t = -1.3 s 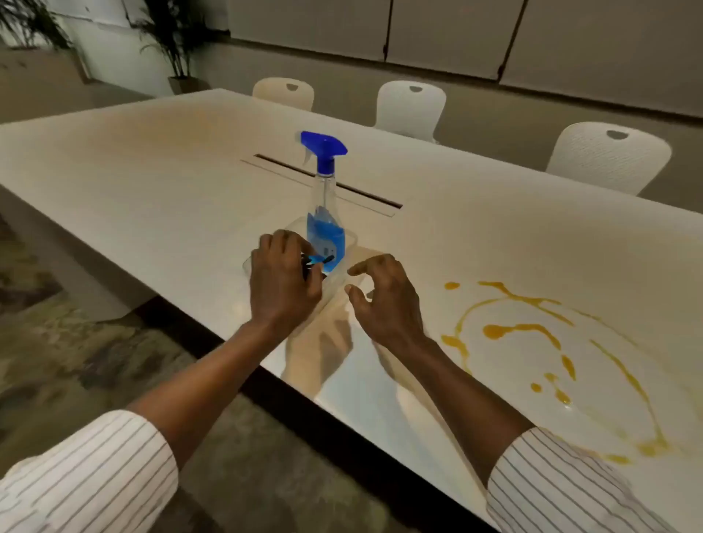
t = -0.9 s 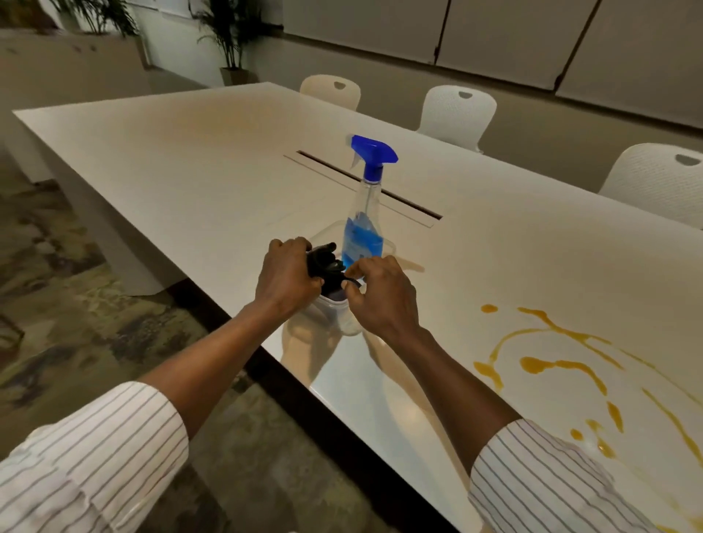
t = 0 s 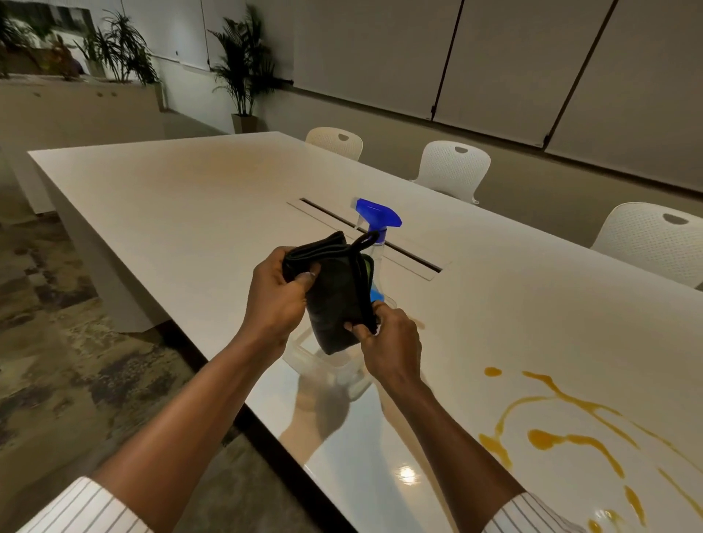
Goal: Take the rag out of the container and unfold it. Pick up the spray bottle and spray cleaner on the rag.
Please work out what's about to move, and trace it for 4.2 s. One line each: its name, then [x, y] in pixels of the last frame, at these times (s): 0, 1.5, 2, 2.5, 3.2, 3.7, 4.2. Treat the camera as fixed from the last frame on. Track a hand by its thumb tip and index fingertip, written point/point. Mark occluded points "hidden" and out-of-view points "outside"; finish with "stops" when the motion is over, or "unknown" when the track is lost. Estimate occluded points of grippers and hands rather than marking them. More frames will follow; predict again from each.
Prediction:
dark gray rag: [335, 291] [430, 371] [442, 381] [447, 391] [358, 378] [301, 372] [290, 365]
left hand: [309, 269]/[312, 255] [383, 298]/[377, 300] [408, 322]/[402, 338] [407, 282]/[451, 277] [316, 258]/[357, 334] [251, 260]/[286, 326] [247, 263]/[279, 326]
right hand: [352, 319]/[367, 309] [515, 425]/[478, 354] [485, 364]/[471, 338] [429, 301]/[433, 302] [397, 310]/[397, 308] [357, 253]/[384, 237] [357, 217]/[356, 205]

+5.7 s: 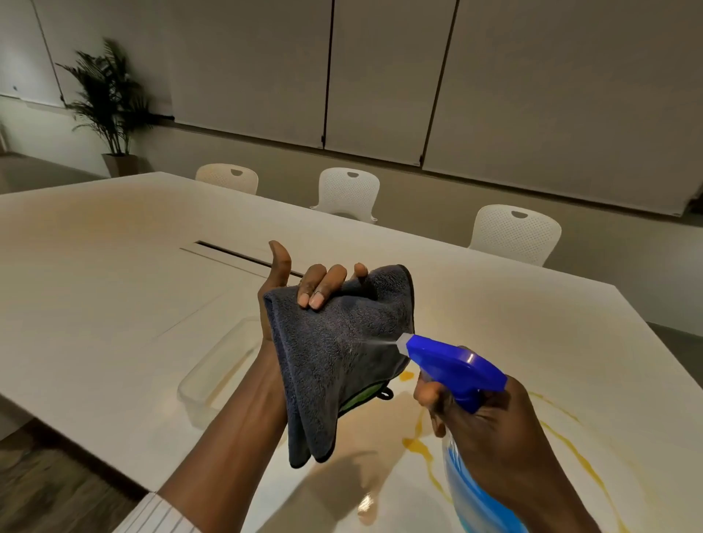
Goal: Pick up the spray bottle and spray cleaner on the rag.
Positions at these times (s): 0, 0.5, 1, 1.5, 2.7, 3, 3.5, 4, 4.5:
dark gray rag: [337, 345] [349, 349] [365, 349] [399, 351] [351, 390] [275, 416] [238, 443] [243, 435] [247, 433]
blue spray bottle: [478, 445] [491, 423] [512, 422] [559, 435] [511, 378] [421, 302] [320, 277] [328, 296] [325, 302]
left hand: [296, 244]/[311, 306] [305, 248]/[328, 305] [323, 252]/[346, 306] [353, 253]/[380, 306] [299, 281]/[328, 351] [211, 309]/[244, 383] [172, 341]/[204, 418] [183, 336]/[205, 410] [192, 334]/[211, 408]
right hand: [446, 390]/[420, 381] [466, 341]/[447, 342] [484, 349]/[470, 344] [532, 360]/[511, 352] [530, 288]/[493, 295] [431, 227]/[411, 231] [307, 226]/[301, 227] [316, 258]/[314, 254] [316, 272]/[314, 264]

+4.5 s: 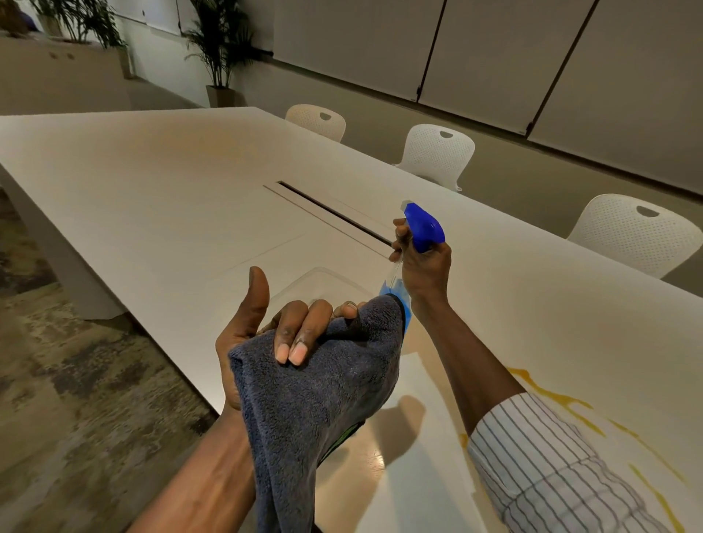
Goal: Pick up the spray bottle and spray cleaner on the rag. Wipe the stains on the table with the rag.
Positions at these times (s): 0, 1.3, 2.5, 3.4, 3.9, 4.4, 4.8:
dark gray rag: [314, 392] outside outside [528, 484] [569, 517] outside outside
left hand: [274, 275]/[282, 357] [508, 379]/[521, 432] [403, 516]/[392, 476] [402, 516]/[394, 477] [408, 516]/[401, 464] [408, 514]/[403, 465] outside/[424, 477]
right hand: [401, 234]/[401, 225] outside outside/[468, 513] [469, 498]/[472, 443] [503, 530]/[509, 469] outside/[549, 502] outside

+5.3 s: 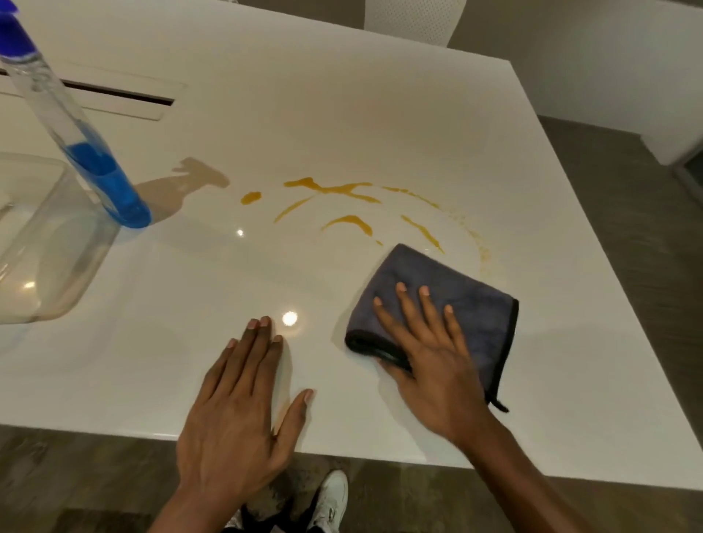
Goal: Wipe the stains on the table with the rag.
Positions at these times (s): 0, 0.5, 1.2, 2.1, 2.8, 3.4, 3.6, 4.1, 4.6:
dark gray rag: [434, 316] [442, 307] [493, 311] [494, 227] [438, 202] [407, 197] [394, 224] [376, 215] [357, 195]
left hand: [305, 390]/[274, 339] [306, 390]/[277, 340] [408, 365]/[374, 315] [409, 364]/[374, 318] [410, 365]/[372, 318] [367, 334]/[321, 289] [365, 336]/[320, 289] [360, 335]/[320, 292] [316, 320]/[275, 283]
right hand: [384, 354]/[385, 301] [394, 340]/[392, 291] [453, 342]/[440, 292] [448, 243]/[446, 213] [395, 222]/[392, 193] [365, 217]/[362, 189] [358, 251]/[346, 217] [341, 243]/[330, 208] [317, 218]/[310, 189]

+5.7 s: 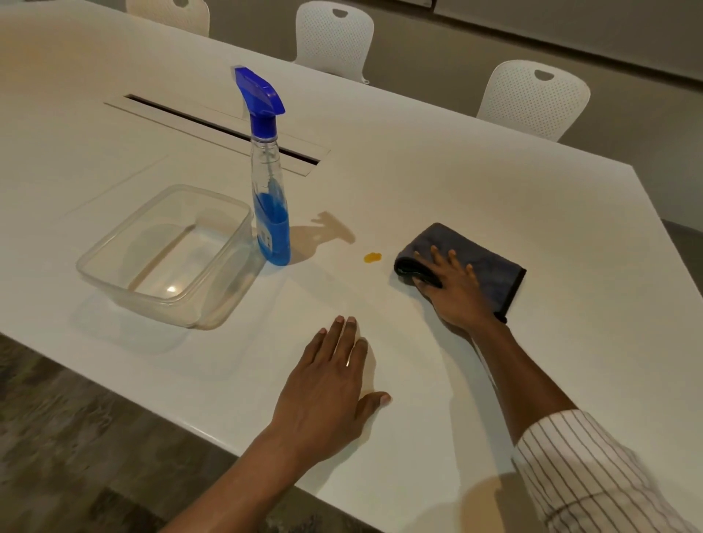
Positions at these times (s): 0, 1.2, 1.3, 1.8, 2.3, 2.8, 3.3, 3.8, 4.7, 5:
dark gray rag: [461, 269] [434, 262] [415, 264] [402, 257] [405, 257] [432, 282] [405, 325] [353, 358] [446, 352] [454, 414]
left hand: [387, 390]/[362, 332] [346, 364]/[324, 315] [346, 364]/[324, 315] [335, 348]/[311, 293] [321, 341]/[303, 297] [322, 342]/[303, 298] [278, 393]/[258, 336] [271, 399]/[251, 346] [308, 414]/[287, 354] [328, 422]/[314, 362]
right hand: [418, 277]/[418, 251] [391, 272]/[393, 246] [373, 279]/[372, 248] [362, 272]/[361, 243] [366, 272]/[364, 242] [393, 302]/[386, 268] [366, 356]/[356, 313] [318, 406]/[300, 354] [396, 378]/[396, 329] [405, 454]/[398, 392]

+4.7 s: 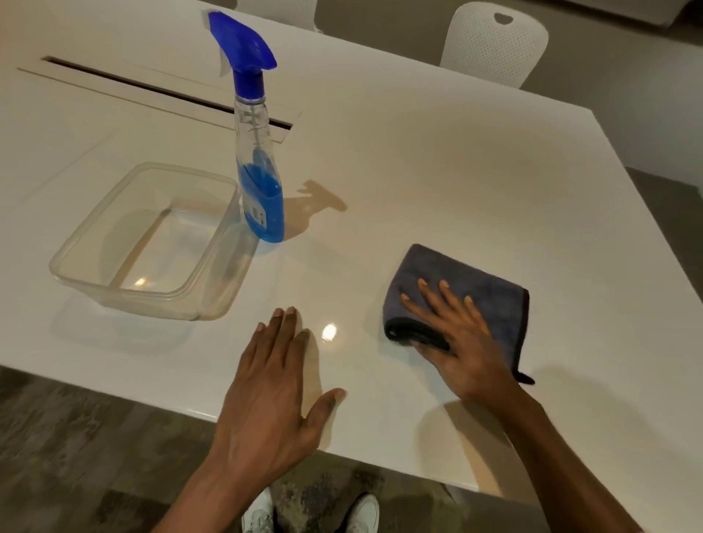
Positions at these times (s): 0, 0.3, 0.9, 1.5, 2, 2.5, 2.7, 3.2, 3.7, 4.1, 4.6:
dark gray rag: [459, 308] [476, 364] [533, 386] [575, 381] [584, 356] [581, 295] [578, 328] [549, 264] [534, 237] [489, 244] [441, 234]
left hand: [337, 386]/[302, 331] [359, 390]/[331, 335] [409, 403]/[378, 343] [486, 438]/[440, 359] [494, 433]/[452, 358] [525, 425]/[475, 340] [532, 419]/[480, 340] [545, 412]/[485, 328] [512, 372]/[454, 305] [486, 353]/[431, 295] [450, 347]/[400, 293]
right hand: [413, 339]/[407, 292] [433, 407]/[420, 351] [484, 425]/[477, 363] [521, 409]/[524, 354] [529, 377]/[535, 327] [529, 302]/[532, 269] [533, 349]/[525, 307] [505, 277]/[502, 246] [493, 249]/[489, 222] [458, 270]/[447, 238] [411, 259]/[396, 231]

